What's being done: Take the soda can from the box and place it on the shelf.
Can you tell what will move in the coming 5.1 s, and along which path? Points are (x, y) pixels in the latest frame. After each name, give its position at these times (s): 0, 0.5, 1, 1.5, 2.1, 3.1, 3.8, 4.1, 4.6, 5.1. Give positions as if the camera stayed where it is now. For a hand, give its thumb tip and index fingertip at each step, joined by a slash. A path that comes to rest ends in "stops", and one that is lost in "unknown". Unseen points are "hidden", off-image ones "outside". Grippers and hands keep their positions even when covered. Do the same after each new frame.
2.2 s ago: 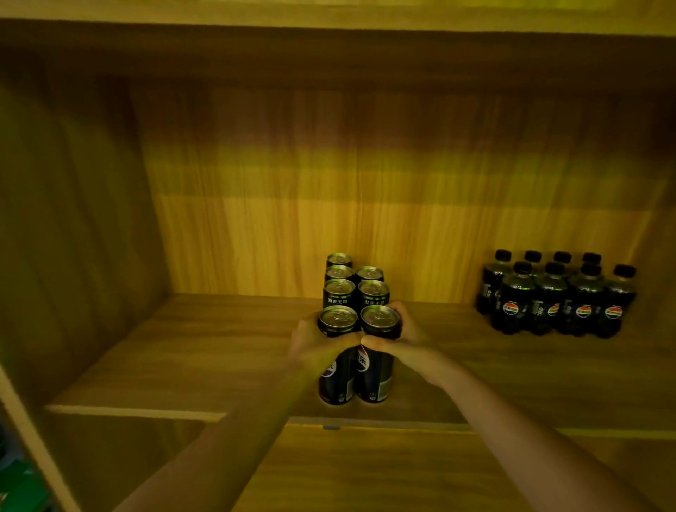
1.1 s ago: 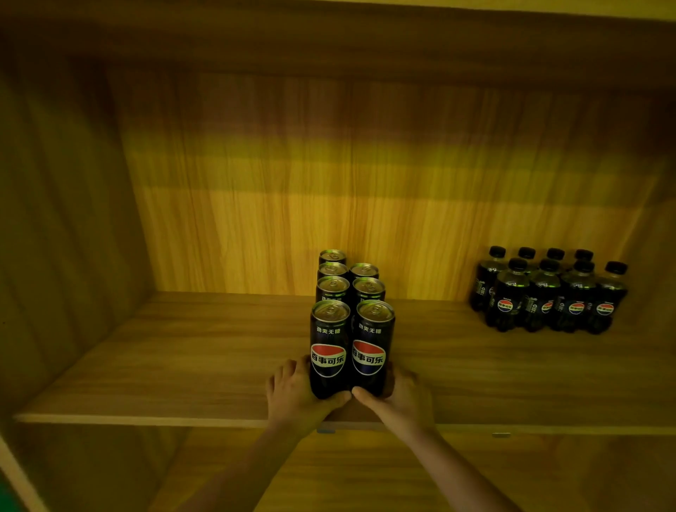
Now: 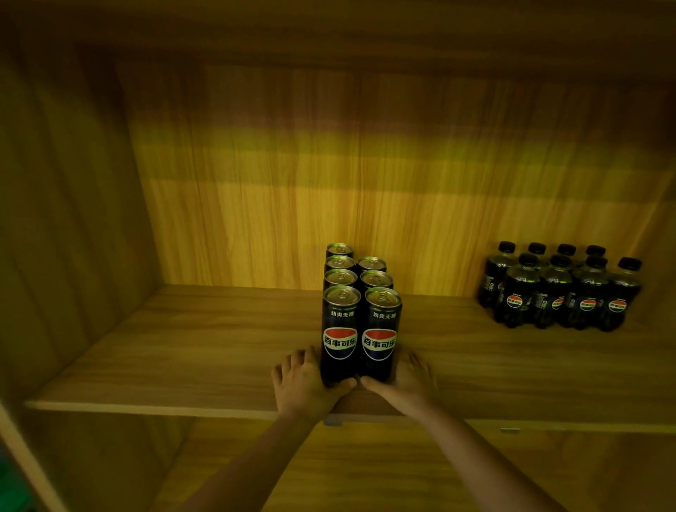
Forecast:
black Pepsi can: hidden hidden hidden outside outside outside outside outside outside (9, 417)
black Pepsi can: hidden hidden hidden outside outside outside outside outside hidden (125, 404)
left hand: (355, 376)/(314, 342) (290, 411)/(248, 337) (102, 494)/(92, 374) outside outside outside outside outside outside (174, 366)/(173, 327)
right hand: (357, 373)/(387, 336) (333, 376)/(365, 311) (167, 466)/(208, 354) outside outside outside outside outside outside (184, 359)/(206, 322)

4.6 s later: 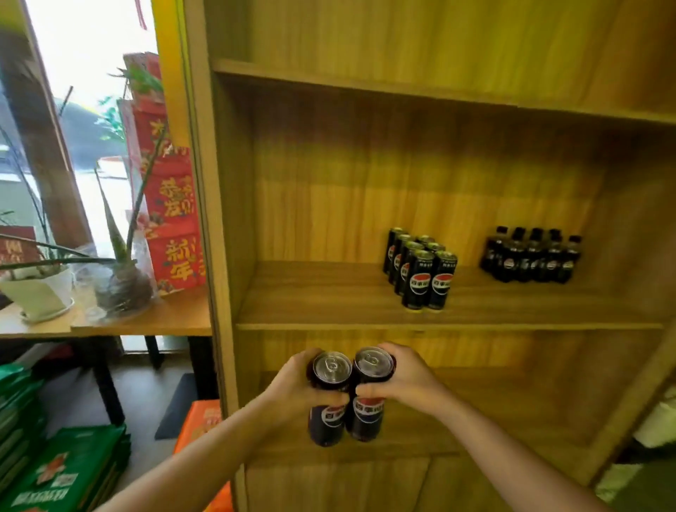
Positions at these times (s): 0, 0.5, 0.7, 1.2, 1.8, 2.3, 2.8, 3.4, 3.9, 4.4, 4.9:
black Pepsi can: (330, 398) (373, 280) (372, 274) (359, 269) (356, 281) (350, 271) (351, 270) (349, 260) stops
black Pepsi can: (370, 394) (398, 281) (396, 271) (382, 269) (381, 277) (374, 273) (374, 271) (372, 260) stops
left hand: (346, 402)/(340, 364) (378, 279)/(372, 262) (379, 272)/(369, 257) (368, 272)/(367, 256) (366, 303)/(341, 290) (355, 292)/(336, 277) (355, 290)/(335, 275) (351, 292)/(322, 272) (356, 307)/(333, 271) (349, 404)/(319, 360) outside
right hand: (353, 392)/(360, 359) (376, 278)/(382, 261) (375, 272)/(383, 254) (371, 271)/(376, 254) (367, 293)/(382, 289) (361, 294)/(378, 284) (362, 291)/(380, 278) (364, 291)/(386, 274) (367, 302)/(380, 273) (358, 402)/(365, 359) outside

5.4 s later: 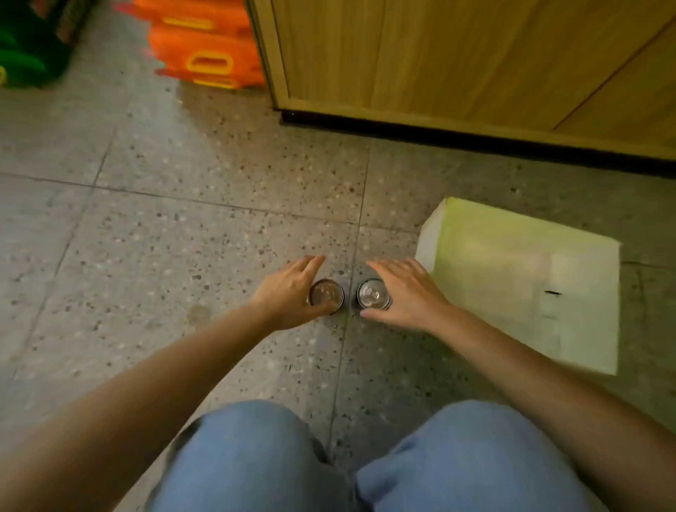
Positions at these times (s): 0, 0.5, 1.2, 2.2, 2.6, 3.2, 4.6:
black Pepsi can: (325, 297) (328, 278) hidden hidden hidden hidden hidden
black Pepsi can: (372, 296) (380, 281) hidden hidden hidden hidden hidden
right hand: (358, 313)/(366, 260) (367, 292)/(380, 253) unknown

